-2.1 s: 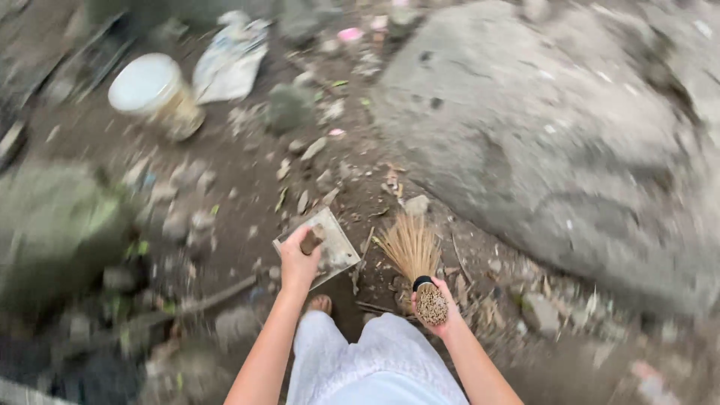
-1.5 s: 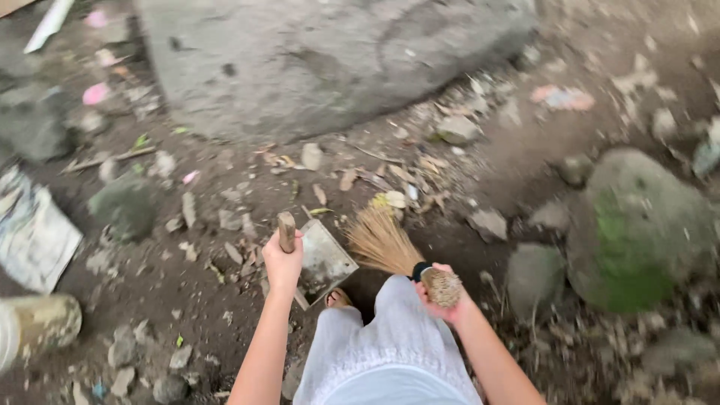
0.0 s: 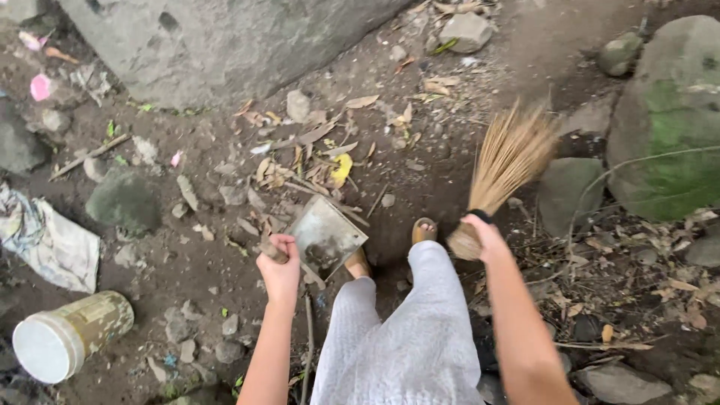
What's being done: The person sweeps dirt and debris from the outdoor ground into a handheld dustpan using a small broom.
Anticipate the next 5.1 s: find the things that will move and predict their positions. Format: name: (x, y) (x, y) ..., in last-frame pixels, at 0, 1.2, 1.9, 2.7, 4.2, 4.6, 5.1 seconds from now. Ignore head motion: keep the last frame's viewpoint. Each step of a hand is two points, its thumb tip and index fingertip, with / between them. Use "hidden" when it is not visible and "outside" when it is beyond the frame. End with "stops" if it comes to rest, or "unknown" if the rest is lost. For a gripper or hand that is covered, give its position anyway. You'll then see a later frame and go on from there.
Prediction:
straw hand broom: (499, 180) (303, 240) (340, 224) (627, 61) (639, 75) (467, 111) (614, 51)
metal dustpan with wooden handle: (323, 237) (256, 252) (287, 240) (396, 141) (449, 107) (450, 120) (439, 118)
pile of dry leaves and twigs: (304, 163) (246, 156) (267, 170) stops
left hand: (290, 243)/(291, 244) (254, 248)/(252, 244) (272, 243)/(271, 242) (379, 150)/(379, 145) (438, 118)/(440, 110) (442, 124)/(442, 115) (434, 126)/(433, 120)
right hand: (465, 218)/(463, 221) (327, 287)/(331, 283) (339, 264)/(342, 267) (573, 107)/(564, 115) (636, 128)/(632, 136) (507, 154)/(497, 159) (580, 100)/(570, 115)

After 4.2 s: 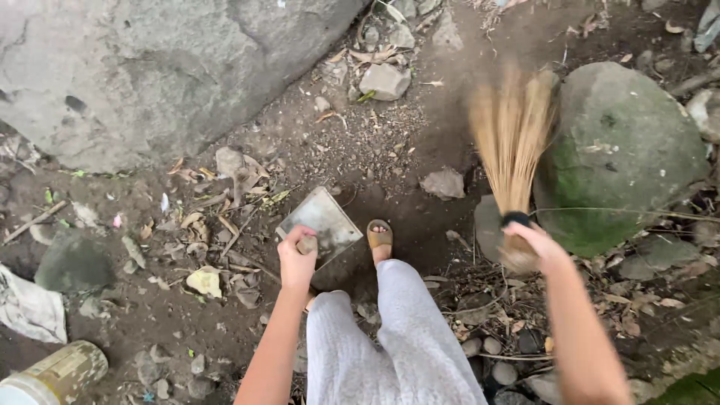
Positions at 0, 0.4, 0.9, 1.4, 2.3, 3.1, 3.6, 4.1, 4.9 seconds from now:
straw hand broom: (513, 169) (355, 210) (482, 155) (397, 210) (391, 237) (327, 205) (375, 210) (274, 259) (364, 232)
metal dustpan with wooden handle: (321, 228) (325, 239) (311, 241) (309, 243) (332, 232) (254, 262) (219, 291) (182, 315) (239, 273)
left hand: (310, 241)/(311, 234) (317, 244)/(316, 235) (307, 250)/(304, 245) (297, 247)/(297, 246) (313, 243)/(314, 244) (234, 277)/(233, 279) (194, 303)/(192, 304) (161, 322)/(158, 321) (203, 239)/(203, 236)
right hand: (507, 227)/(513, 223) (390, 256)/(388, 253) (454, 203)/(451, 210) (462, 267)/(459, 263) (385, 286)/(384, 288) (335, 253)/(338, 255) (376, 274)/(382, 273) (331, 305)/(338, 311) (398, 279)/(386, 282)

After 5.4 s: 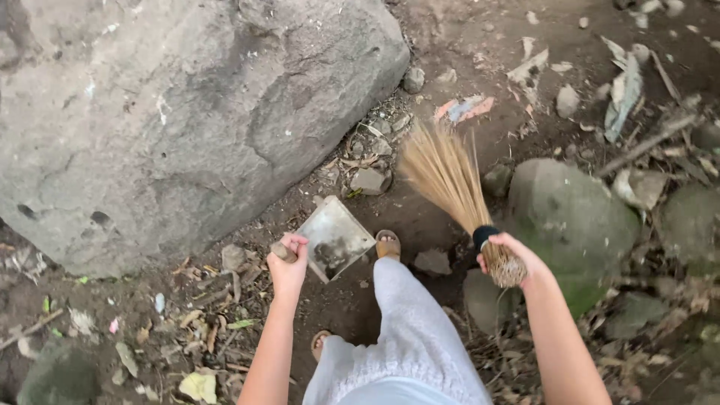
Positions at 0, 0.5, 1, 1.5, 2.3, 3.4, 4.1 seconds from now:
straw hand broom: (459, 197) (414, 136) (460, 98) (446, 135) (384, 155) (365, 170) (363, 146)
metal dustpan with wooden handle: (332, 239) (349, 191) (360, 161) (355, 182) (333, 196) (313, 226) (307, 239)
left hand: (302, 245)/(303, 243) (326, 206)/(327, 204) (342, 182)/(344, 178) (330, 193)/(331, 191) (318, 216)/(319, 215) (299, 254)/(299, 253) (306, 255)/(304, 251)
right hand: (494, 238)/(485, 246) (444, 174)/(448, 173) (475, 139)/(476, 140) (518, 164)/(506, 160) (404, 181)/(403, 198) (376, 197)/(378, 210) (371, 164)/(372, 177)

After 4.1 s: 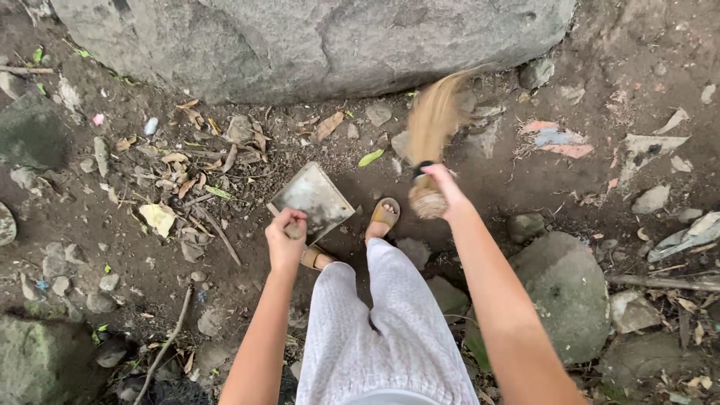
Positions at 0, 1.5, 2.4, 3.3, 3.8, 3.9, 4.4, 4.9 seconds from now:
straw hand broom: (431, 141) (305, 222) (334, 234) (296, 239) (253, 188) (237, 188) (159, 250) (188, 236)
metal dustpan with wooden handle: (312, 204) (199, 233) (171, 247) (136, 286) (71, 251) (51, 248) (56, 228) (54, 246)
pile of dry leaves and twigs: (197, 166) (197, 166) (197, 166) (197, 166) (197, 166) (197, 166) (124, 177) (75, 198)
left hand: (301, 219)/(301, 214) (184, 244)/(184, 243) (165, 276)/(165, 270) (113, 306)/(86, 293) (35, 284)/(9, 277) (26, 280)/(1, 274) (56, 274)/(48, 268) (55, 279)/(51, 278)
right hand: (425, 166)/(416, 177) (331, 292)/(339, 279) (320, 285)/(328, 281) (306, 274)/(309, 273) (239, 244)/(249, 240) (215, 239)/(214, 243) (172, 325)/(196, 301) (167, 285)/(174, 290)

